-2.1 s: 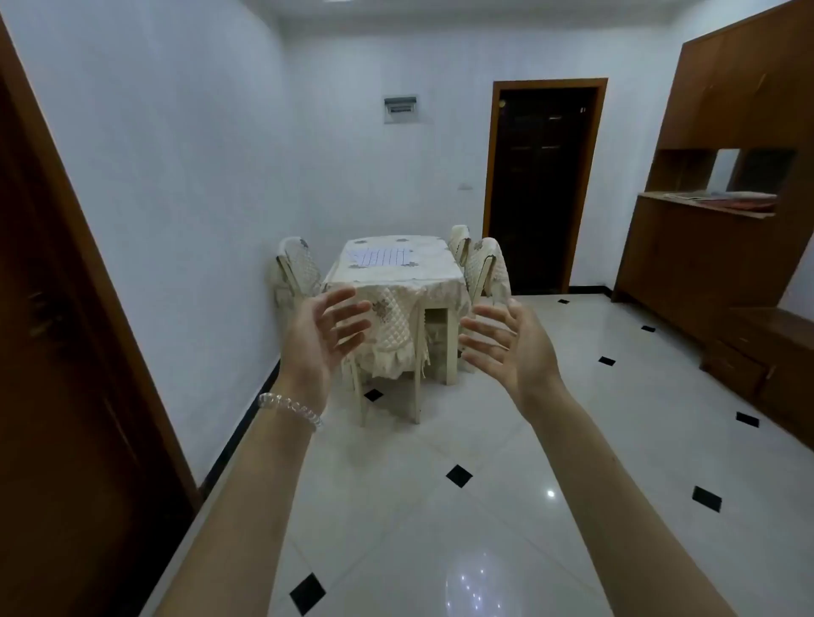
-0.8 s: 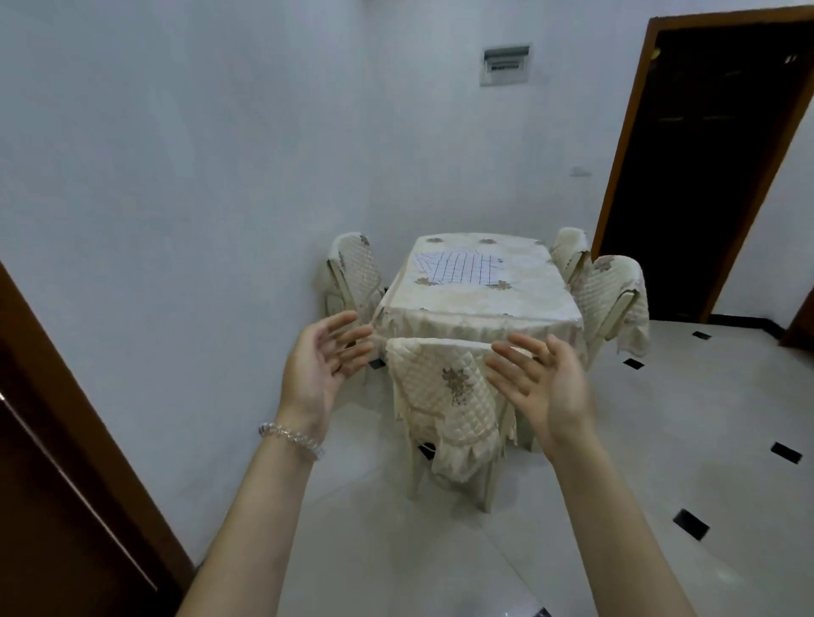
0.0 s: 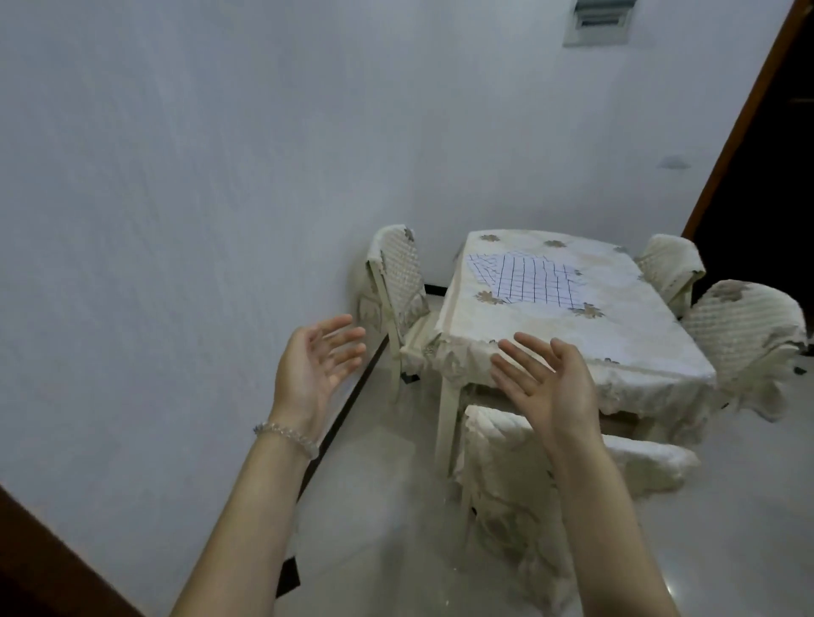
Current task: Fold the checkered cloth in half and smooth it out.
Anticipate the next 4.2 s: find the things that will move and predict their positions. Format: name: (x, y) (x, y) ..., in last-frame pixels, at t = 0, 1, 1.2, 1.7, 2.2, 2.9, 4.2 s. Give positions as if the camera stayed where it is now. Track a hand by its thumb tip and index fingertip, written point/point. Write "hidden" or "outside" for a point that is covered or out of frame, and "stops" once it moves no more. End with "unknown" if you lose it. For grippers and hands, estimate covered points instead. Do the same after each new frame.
left hand: (321, 327)/(354, 320) (364, 212)/(377, 213) (365, 214)/(377, 216) (377, 185)/(386, 187) (430, 193)/(438, 194) (503, 203)/(510, 207) (519, 274)/(517, 277)
right hand: (550, 344)/(514, 340) (460, 231)/(446, 231) (451, 231)/(440, 232) (444, 210)/(437, 209) (485, 215)/(481, 214) (534, 225)/(530, 224) (516, 278)/(533, 272)

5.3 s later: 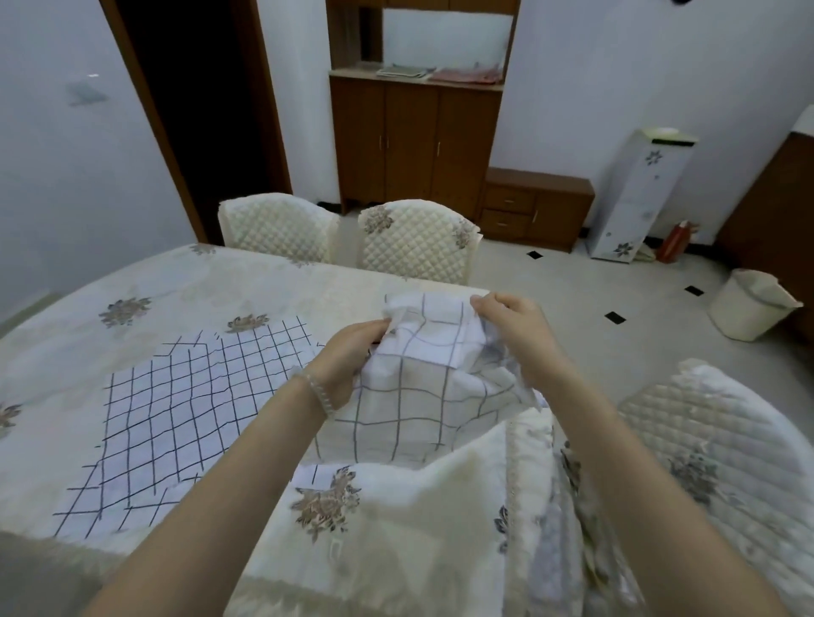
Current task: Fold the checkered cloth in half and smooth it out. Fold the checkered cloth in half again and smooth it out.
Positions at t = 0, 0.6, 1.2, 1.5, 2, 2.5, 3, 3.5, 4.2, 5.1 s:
white checkered cloth: (430, 379) (432, 471) (425, 471) (422, 463) (422, 463) (422, 463) (422, 463) (422, 463) (422, 463) (430, 445)
left hand: (393, 326)/(404, 334) (402, 344)/(390, 342) (383, 373)/(385, 358) (417, 393)/(419, 369) (392, 373)/(390, 353) (425, 450)/(428, 415) (369, 443)/(368, 416) (397, 512)/(394, 481) (375, 581)/(378, 567) (388, 457)/(382, 463)
right hand: (472, 296)/(477, 318) (465, 362)/(481, 362) (455, 378)/(465, 367) (423, 374)/(430, 359) (472, 389)/(485, 372) (405, 418)/(416, 398) (477, 458)/(492, 436) (412, 511)/(427, 482) (452, 526)/(460, 493) (498, 490)/(485, 486)

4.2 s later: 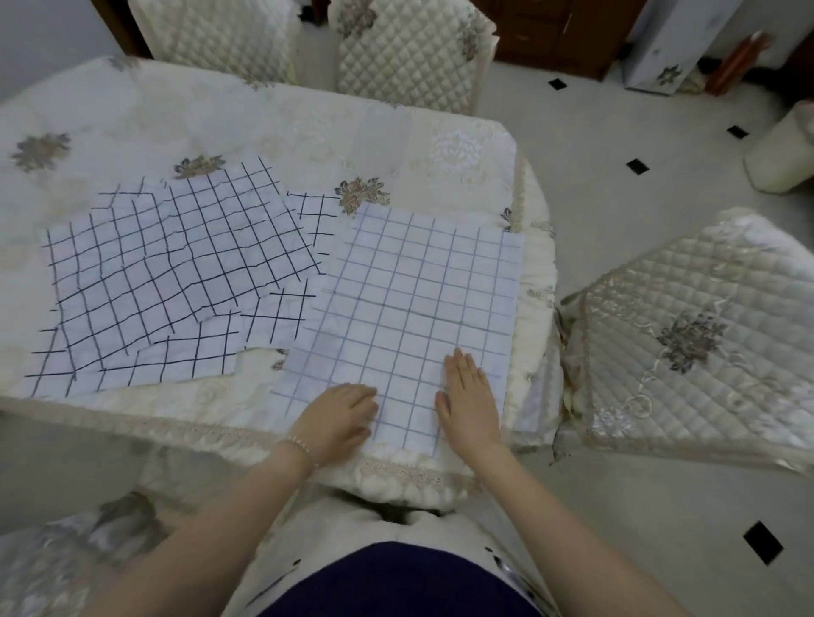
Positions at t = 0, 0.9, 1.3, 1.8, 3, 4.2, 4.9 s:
white checkered cloth: (407, 321) (420, 307) (411, 319) (419, 321) stops
left hand: (362, 431)/(366, 420) (370, 322)/(364, 328) (328, 248)/(327, 266) (340, 299)/(322, 295) (376, 287)/(377, 262) (347, 325)/(335, 302) (325, 345)/(312, 346)
right hand: (440, 385)/(450, 354) (493, 354)/(478, 350) (500, 310)/(502, 308) (493, 285)/(501, 292) (458, 289)/(470, 268) (480, 339)/(497, 315) (481, 339)/(498, 317)

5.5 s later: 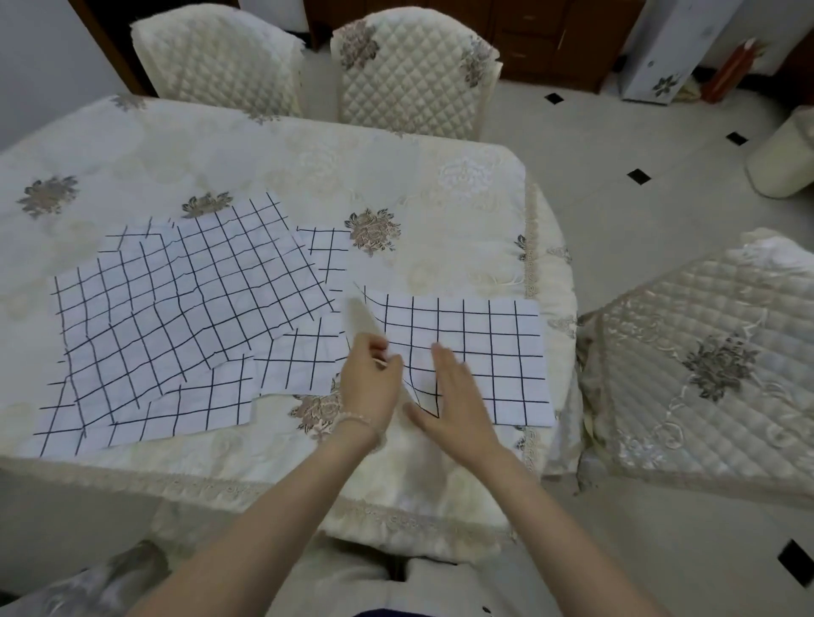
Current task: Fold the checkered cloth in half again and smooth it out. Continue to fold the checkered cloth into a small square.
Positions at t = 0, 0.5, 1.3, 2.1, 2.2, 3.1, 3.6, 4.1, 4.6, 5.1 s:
white checkered cloth: (448, 359) (474, 374) (493, 383) (409, 406) stops
left hand: (393, 353)/(388, 344) (377, 360)/(378, 338) (443, 381)/(434, 366) (362, 401)/(344, 403) (359, 394)/(339, 409) (368, 402)/(361, 369) (395, 428)/(387, 395) (356, 432)/(339, 398) (350, 435)/(332, 432) (342, 431)/(322, 421)
right hand: (406, 398)/(434, 343) (466, 401)/(491, 423) (549, 389)/(533, 391) (469, 381)/(471, 393) (472, 381)/(473, 382) (425, 389)/(431, 356) (408, 415)/(415, 383) (419, 417)/(426, 382) stops

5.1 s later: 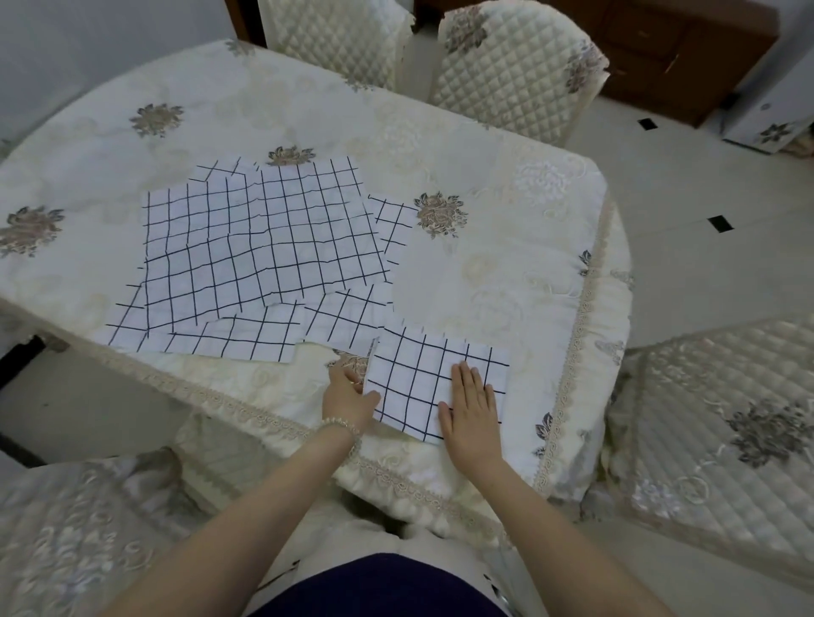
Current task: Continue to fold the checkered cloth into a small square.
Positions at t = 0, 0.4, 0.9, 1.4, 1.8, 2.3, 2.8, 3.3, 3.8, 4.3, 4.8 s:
white checkered cloth: (435, 385) (453, 389) (468, 392) (466, 395) (466, 395) (466, 395) (466, 395) (466, 395) (466, 395) (468, 388) (464, 396)
left hand: (373, 393)/(357, 378) (434, 389)/(433, 370) (435, 399)/(446, 385) (451, 400)/(454, 358) (451, 402)/(454, 347) (446, 426)/(447, 358) (444, 432)/(448, 362) (414, 422)/(409, 434) (420, 422)/(421, 429) (435, 414)/(431, 412) (419, 415)/(428, 409)
right hand: (445, 400)/(459, 367) (484, 381)/(479, 364) (499, 399)/(511, 382) (459, 388)/(475, 360) (459, 392)/(476, 363) (457, 393)/(475, 363) (471, 404)/(493, 373) (472, 405)/(493, 372) (474, 404)/(492, 367) (486, 435)/(490, 405) (497, 430)/(489, 420)

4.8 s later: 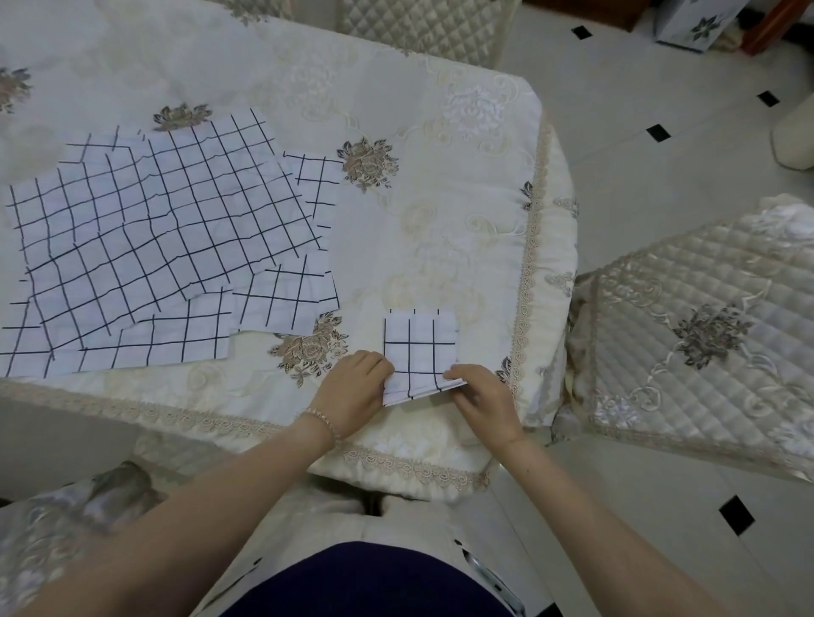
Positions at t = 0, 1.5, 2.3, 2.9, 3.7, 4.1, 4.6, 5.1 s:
white checkered cloth: (421, 356) (416, 337) (416, 336) (416, 336) (416, 336) (416, 336) (417, 344) (439, 326)
left hand: (376, 386)/(385, 377) (378, 350)/(367, 345) (383, 365)/(380, 331) (392, 353)/(384, 308) (399, 348)/(383, 321) (399, 351)/(387, 309) (394, 355)/(390, 304) (398, 332)/(373, 306)
right hand: (457, 385)/(448, 376) (450, 335)/(459, 353) (399, 329)/(402, 305) (428, 331)/(433, 299) (433, 330)/(437, 299) (430, 331)/(434, 301) (427, 339)/(436, 317) (449, 323)/(455, 324)

